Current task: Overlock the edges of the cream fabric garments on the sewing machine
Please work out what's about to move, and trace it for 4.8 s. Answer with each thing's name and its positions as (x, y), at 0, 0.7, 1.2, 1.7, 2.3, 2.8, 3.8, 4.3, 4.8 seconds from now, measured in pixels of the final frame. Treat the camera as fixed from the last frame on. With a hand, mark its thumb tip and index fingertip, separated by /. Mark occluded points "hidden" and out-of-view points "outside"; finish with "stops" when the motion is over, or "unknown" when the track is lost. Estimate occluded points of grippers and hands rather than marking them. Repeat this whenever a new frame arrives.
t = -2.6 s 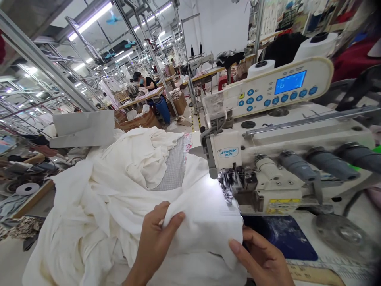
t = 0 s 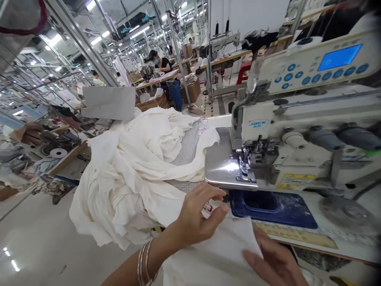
cream fabric garment: hidden (200, 202) (224, 219) (240, 225) (195, 187) (193, 185) (232, 206) (221, 191) (218, 196)
left hand: (227, 202)/(229, 193) (228, 136)/(215, 152) (248, 183)/(247, 176) (250, 197)/(253, 182) (235, 181)/(244, 171) (228, 187)/(242, 173) (227, 186)/(250, 178) (207, 193)/(202, 182) (197, 183)/(195, 194)

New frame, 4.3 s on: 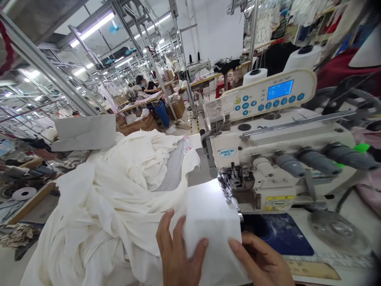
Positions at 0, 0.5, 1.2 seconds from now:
cream fabric garment: (208, 226) (205, 235) (204, 221)
left hand: (194, 232)/(186, 219) (180, 222)/(180, 236) (181, 184)/(176, 200)

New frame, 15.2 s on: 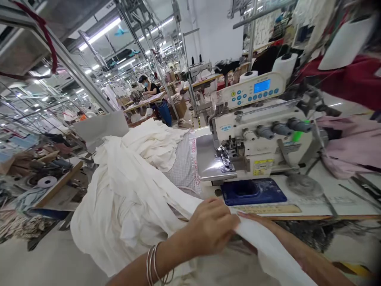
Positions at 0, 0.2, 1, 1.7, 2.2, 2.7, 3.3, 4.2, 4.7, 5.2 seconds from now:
cream fabric garment: (250, 238) (245, 234) (236, 196) (272, 213) (223, 221) (217, 196) (210, 191) (217, 193) (220, 194) (216, 196)
left hand: (235, 224)/(235, 228) (240, 196)/(233, 207) (237, 226)/(245, 234) (221, 228)/(230, 235) (226, 174)/(222, 184) (212, 165)/(205, 165) (201, 162)/(198, 158) (222, 176)/(230, 166) (219, 176)/(230, 167) (204, 189)/(198, 179)
right hand: (238, 214)/(232, 220) (258, 207)/(244, 207) (269, 162)/(264, 170) (318, 175)/(289, 167) (261, 187)/(236, 207) (235, 166)/(237, 168) (233, 161)/(238, 164) (227, 183)/(230, 184) (228, 182)/(227, 184) (228, 191)/(229, 198)

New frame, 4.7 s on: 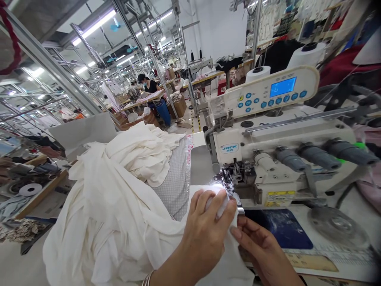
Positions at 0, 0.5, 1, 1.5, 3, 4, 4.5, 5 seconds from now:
cream fabric garment: (220, 246) (215, 239) (210, 234) (215, 229) (206, 220) (202, 208) (204, 194) (210, 205)
left hand: (219, 216)/(235, 201) (199, 224)/(192, 208) (191, 215)/(189, 236) (189, 245)/(192, 241) (188, 189)/(183, 207) (185, 160)/(184, 170) (216, 221)/(226, 208) (204, 218)/(183, 199)
right hand: (232, 227)/(230, 226) (232, 236)/(233, 244) (230, 231)/(232, 241) (233, 231)/(236, 243) (233, 224)/(233, 232) (234, 224)/(240, 205) unknown

